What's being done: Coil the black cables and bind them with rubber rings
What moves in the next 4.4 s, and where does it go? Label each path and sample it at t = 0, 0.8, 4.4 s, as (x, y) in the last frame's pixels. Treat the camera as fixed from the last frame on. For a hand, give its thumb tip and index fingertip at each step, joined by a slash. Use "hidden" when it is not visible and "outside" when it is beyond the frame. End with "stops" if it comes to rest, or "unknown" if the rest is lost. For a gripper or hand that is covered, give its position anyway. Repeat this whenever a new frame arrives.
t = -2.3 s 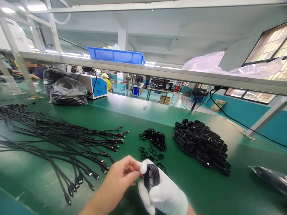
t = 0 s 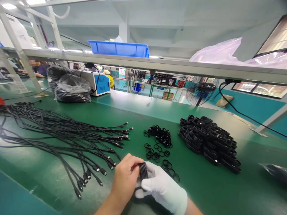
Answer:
black cable: (143, 173) (145, 170) (176, 140)
left hand: (136, 165)/(145, 164) (142, 170)/(141, 176) (140, 155)/(142, 155)
right hand: (142, 187)/(135, 166) (144, 184)/(138, 168) (179, 140)/(174, 132)

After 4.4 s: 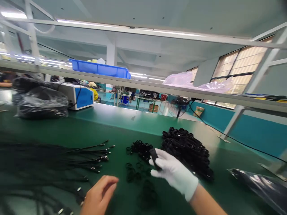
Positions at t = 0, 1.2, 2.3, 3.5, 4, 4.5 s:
black cable: (155, 159) (126, 182) (114, 198) (124, 195) (125, 194) (119, 206)
left hand: (116, 182)/(120, 181) (117, 190)/(119, 176) (111, 188)/(116, 183) (119, 201)/(121, 206) (116, 198)/(118, 203) (115, 194)/(121, 185)
right hand: (157, 158)/(154, 150) (128, 191)/(130, 169) (122, 196)/(119, 181) outside/(115, 200) outside/(116, 194) (124, 200)/(108, 210)

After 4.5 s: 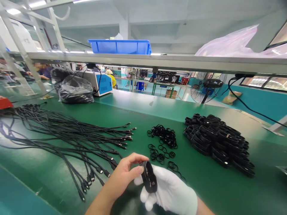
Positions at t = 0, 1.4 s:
black cable: (149, 177) (150, 162)
left hand: (144, 167)/(148, 160) (144, 166)/(147, 168)
right hand: (154, 173)/(140, 177) (146, 172)/(146, 164)

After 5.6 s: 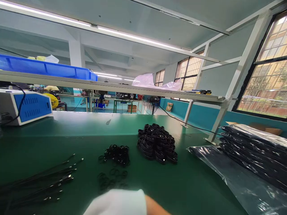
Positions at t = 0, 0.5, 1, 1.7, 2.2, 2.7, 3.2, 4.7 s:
black cable: hidden (157, 135) (132, 160) outside (100, 209) (98, 212) outside outside

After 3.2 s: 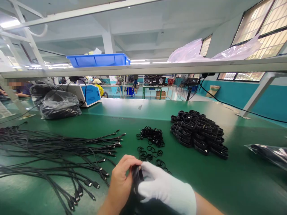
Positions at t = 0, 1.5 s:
right hand: (140, 187)/(137, 170) (146, 176)/(145, 176)

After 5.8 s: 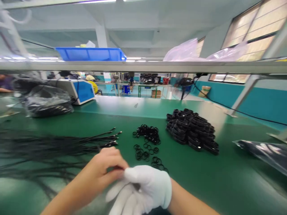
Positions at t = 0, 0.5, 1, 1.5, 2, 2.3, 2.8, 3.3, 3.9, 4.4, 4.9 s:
black cable: (136, 186) (132, 176) (154, 142) (140, 166) (156, 154) (153, 153) (141, 173) (144, 160) (143, 168) (136, 182) (138, 171)
left hand: (126, 173)/(127, 180) (129, 168)/(133, 173) unknown
right hand: (121, 174)/(106, 208) (122, 192)/outside (173, 119)/(167, 119) (141, 151)/(131, 158) (159, 142)/(151, 144) (152, 133)/(146, 133) (142, 177)/(120, 176) (140, 151)/(132, 149) (145, 163)/(131, 161) (128, 179)/(121, 183) unknown

